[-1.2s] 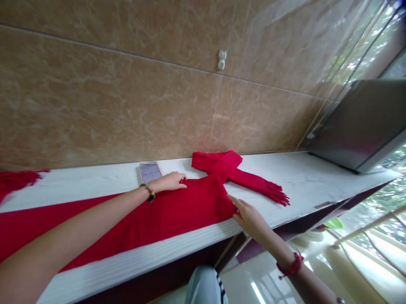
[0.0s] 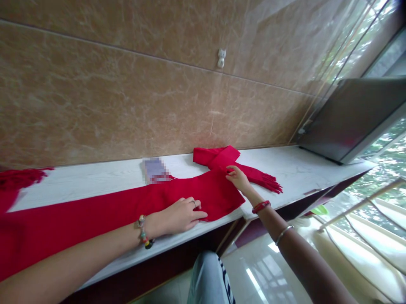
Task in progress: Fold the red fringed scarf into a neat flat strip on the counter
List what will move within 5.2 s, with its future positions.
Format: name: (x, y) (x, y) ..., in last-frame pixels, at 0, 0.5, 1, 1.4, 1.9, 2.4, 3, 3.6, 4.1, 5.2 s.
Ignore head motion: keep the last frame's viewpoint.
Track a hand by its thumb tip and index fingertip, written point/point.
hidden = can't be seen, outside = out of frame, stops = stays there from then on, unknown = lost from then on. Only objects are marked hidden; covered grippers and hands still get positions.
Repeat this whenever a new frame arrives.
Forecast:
red fringed scarf: (114, 211) (111, 217) (111, 217) (109, 218) (113, 216) (110, 219) (110, 212) (70, 229) (97, 233) (110, 232)
left hand: (200, 223)/(207, 218) (206, 214)/(207, 210) (197, 208)/(201, 210) (202, 221)/(203, 222) (205, 216)/(205, 213) (204, 218)/(209, 219) (199, 207)/(203, 193) (181, 205)/(186, 189) (59, 230)/(71, 211) (111, 218)/(120, 201)

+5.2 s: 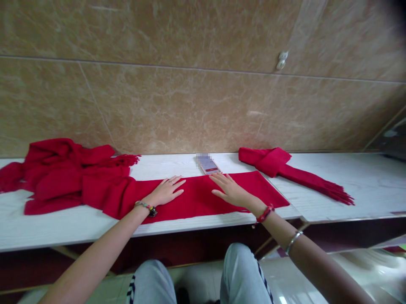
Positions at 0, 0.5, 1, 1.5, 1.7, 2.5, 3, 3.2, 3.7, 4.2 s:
red fringed scarf: (184, 200) (182, 199) (185, 199) (181, 200) (177, 201) (177, 194) (174, 191) (174, 192) (173, 181) (196, 175)
left hand: (183, 191)/(186, 181) (183, 191)/(186, 182) (183, 191)/(186, 181) (182, 190)/(184, 181) (173, 187)/(177, 180) (166, 182)/(167, 182) (167, 181)/(168, 182) (167, 181)/(169, 181) (173, 162)/(176, 161) (218, 143)/(222, 141)
right hand: (214, 191)/(210, 177) (205, 200)/(201, 187) (196, 203)/(191, 189) (194, 203)/(191, 190) (187, 210)/(183, 197) (169, 217)/(160, 216) (167, 211)/(167, 212) (168, 209)/(167, 211) (180, 197)/(173, 194) (241, 174)/(228, 168)

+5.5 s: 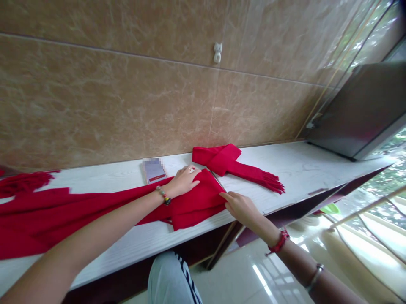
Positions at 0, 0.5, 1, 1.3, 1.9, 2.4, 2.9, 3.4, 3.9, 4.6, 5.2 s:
red fringed scarf: (121, 203) (102, 213) (107, 226) (104, 215) (76, 217) (82, 232) (113, 231) (116, 230) (100, 220) (90, 225) (67, 228)
left hand: (198, 183)/(202, 173) (140, 209)/(152, 206) (164, 229)/(176, 223) (149, 212)/(165, 202) (125, 198)/(142, 191) (132, 237)/(157, 224) (157, 197)/(156, 196) (160, 191)/(162, 184) (178, 215)/(185, 200) (178, 220)/(186, 200) (149, 207)/(169, 196)
right hand: (228, 203)/(220, 196) (227, 191)/(219, 187) (235, 194)/(223, 187) (227, 200)/(218, 195) (216, 193)/(207, 187) (231, 203)/(215, 197) (212, 178)/(213, 180) (216, 178)/(217, 174) (216, 183)/(211, 178) (201, 193)/(197, 185) (183, 212)/(176, 201)

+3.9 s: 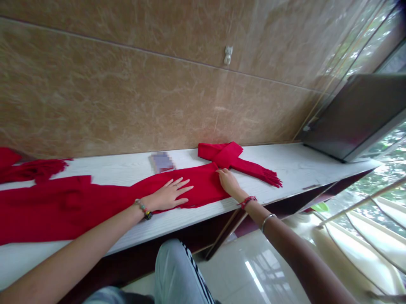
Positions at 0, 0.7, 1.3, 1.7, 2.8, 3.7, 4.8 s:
red fringed scarf: (117, 203) (108, 206) (90, 206) (93, 203) (102, 204) (99, 208) (96, 211)
left hand: (188, 201)/(194, 188) (188, 205)/(195, 189) (163, 193)/(180, 184) (165, 188)/(175, 184) (175, 199)/(175, 197) (173, 196)/(178, 199) (174, 208)/(181, 207)
right hand: (220, 175)/(216, 171) (208, 183)/(204, 176) (194, 197)/(187, 188) (189, 187)/(186, 185) (194, 192)/(193, 194) (202, 195)/(201, 197) (207, 197)/(203, 201)

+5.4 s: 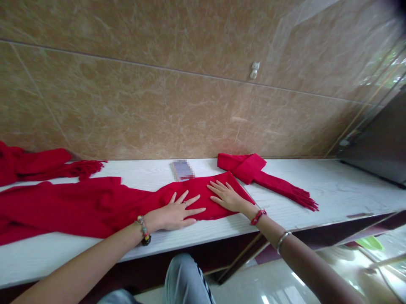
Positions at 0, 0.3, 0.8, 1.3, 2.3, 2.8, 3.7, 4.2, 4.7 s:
red fringed scarf: (127, 208) (119, 203) (135, 210) (135, 210) (132, 207) (135, 201) (129, 191) (127, 191) (125, 189)
left hand: (194, 222)/(204, 211) (181, 189)/(188, 186) (175, 157)/(183, 163) (172, 173)/(174, 168) (164, 185)/(163, 185) (160, 177)/(160, 176) (170, 204)/(176, 197) (174, 192)/(175, 186) (168, 192)/(170, 193)

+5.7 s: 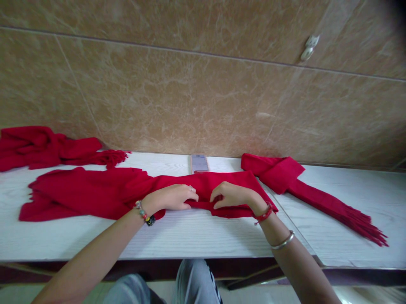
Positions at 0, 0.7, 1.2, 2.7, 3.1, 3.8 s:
red fringed scarf: (146, 187) (146, 191) (143, 193) (141, 193) (139, 193) (152, 192)
left hand: (191, 206)/(194, 206) (190, 207)/(197, 210) (189, 221)/(201, 217) (187, 221)/(198, 219) (200, 200)/(204, 193) (198, 207)/(211, 208)
right hand: (214, 208)/(209, 207) (221, 213)/(215, 211) (204, 174)/(201, 175) (199, 173)/(195, 172) (207, 174)/(202, 167) (220, 197)/(213, 188)

